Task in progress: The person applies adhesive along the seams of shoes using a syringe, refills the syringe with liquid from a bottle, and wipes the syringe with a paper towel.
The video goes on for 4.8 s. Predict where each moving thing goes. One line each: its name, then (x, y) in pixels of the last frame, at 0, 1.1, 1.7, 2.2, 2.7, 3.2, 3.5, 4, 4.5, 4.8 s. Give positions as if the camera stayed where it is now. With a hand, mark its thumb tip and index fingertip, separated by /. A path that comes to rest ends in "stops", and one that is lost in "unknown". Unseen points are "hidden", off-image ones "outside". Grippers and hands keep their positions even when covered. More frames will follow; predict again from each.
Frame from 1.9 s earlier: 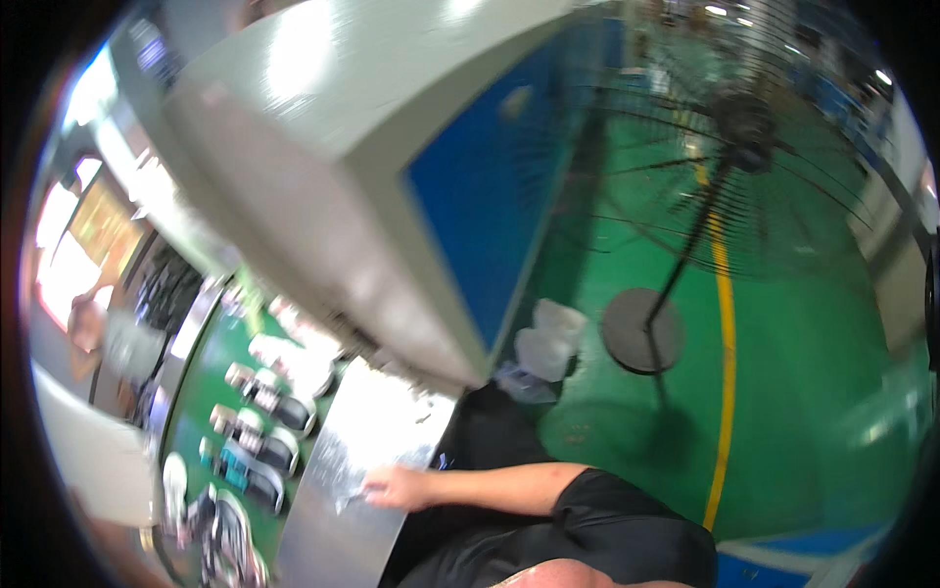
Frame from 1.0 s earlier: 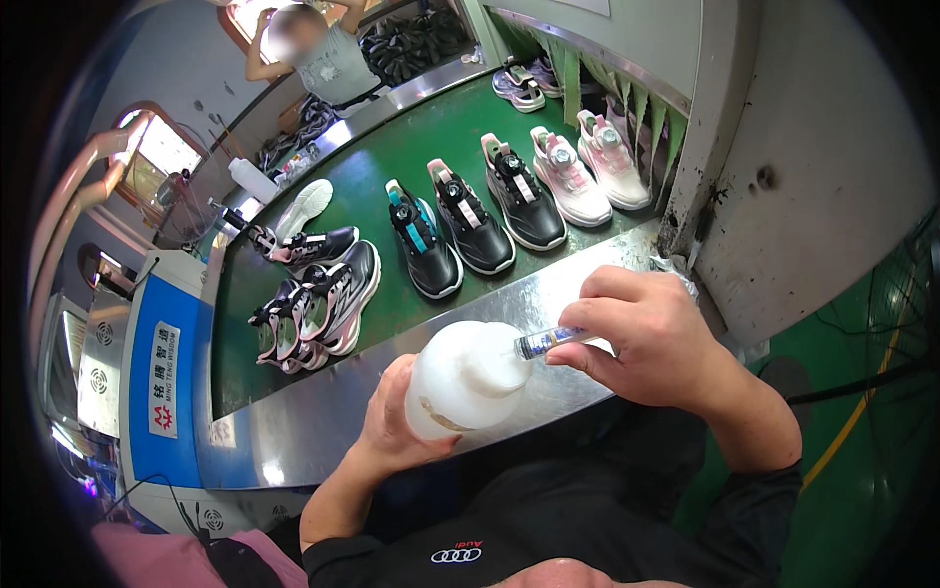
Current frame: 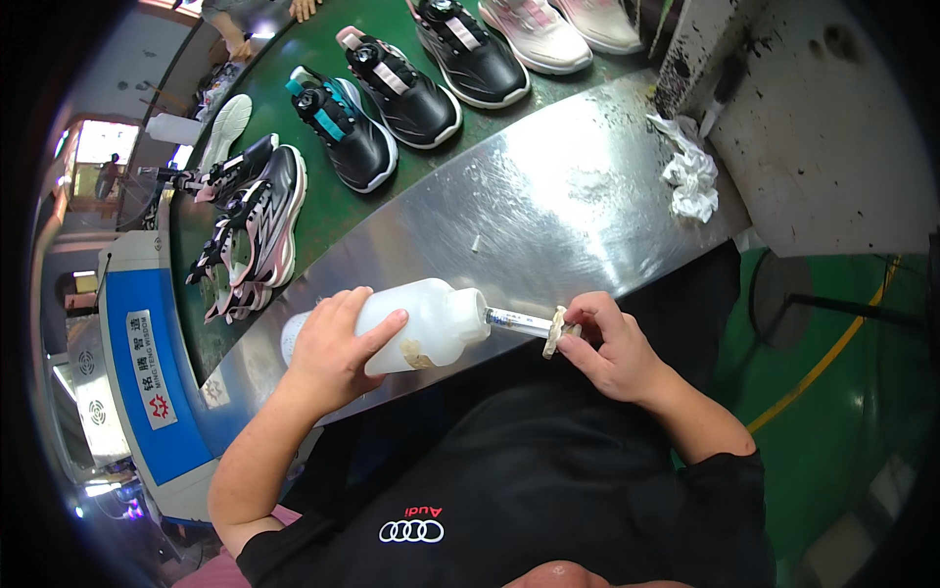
white plastic bottle: (394, 329) (380, 327) (369, 323) (367, 326) (358, 316) (354, 321) (356, 325) (356, 329) (353, 336) (351, 337)
syringe with wrapped flange: (532, 325) (538, 356) (540, 363) (540, 367) (547, 364) (545, 367) stops
left hand: (374, 375)/(404, 315) (364, 339)/(436, 331) (400, 347)/(477, 339) (399, 354)/(478, 342) (401, 353)/(493, 346) (395, 355)/(488, 352) (389, 358)/(486, 355) (387, 360)/(483, 354) (384, 363)/(466, 351) (364, 358)/(462, 353)
right hand: (560, 342)/(567, 318) (559, 373)/(568, 361) (559, 376)/(562, 358) (554, 378)/(549, 352) (555, 376)/(580, 379) (558, 379)/(570, 371) (553, 396)/(553, 348) (544, 389)/(548, 361) (555, 385)/(552, 354) (553, 379)/(563, 375)

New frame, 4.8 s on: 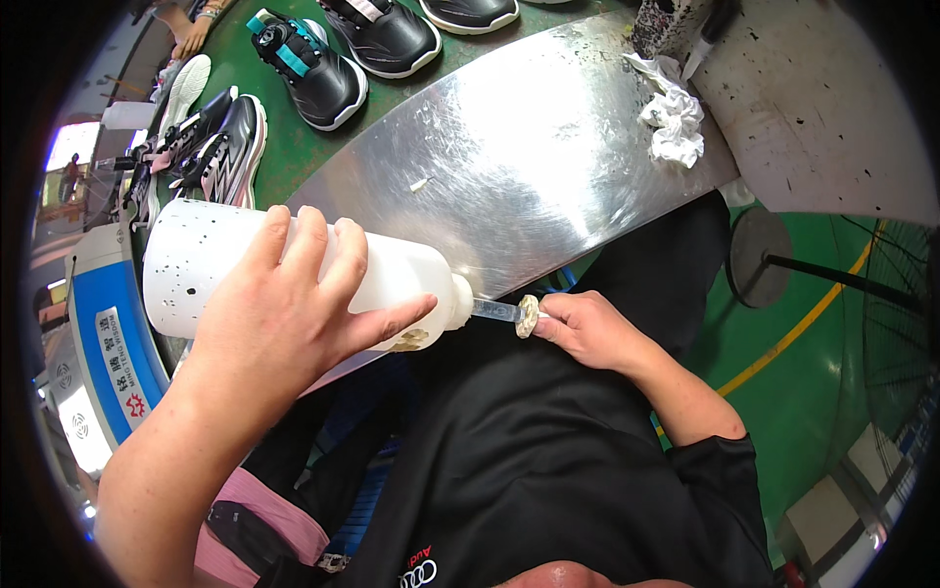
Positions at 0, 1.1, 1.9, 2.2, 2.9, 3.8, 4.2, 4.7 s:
syringe with wrapped flange: (513, 313) (667, 230) (669, 221) (656, 222) (483, 288) (413, 311) (508, 284) (478, 316)
crumpled white paper towel: (671, 116) (671, 116) (671, 116) (671, 116) (671, 116) (658, 138) (575, 254) (499, 284)
right hand: (529, 328)/(539, 324) (692, 265)/(669, 250) (688, 251)/(669, 246) (672, 252)/(655, 247) (525, 329)/(512, 329) (661, 133)/(640, 98) (596, 257)/(561, 211) (517, 273)/(515, 260)

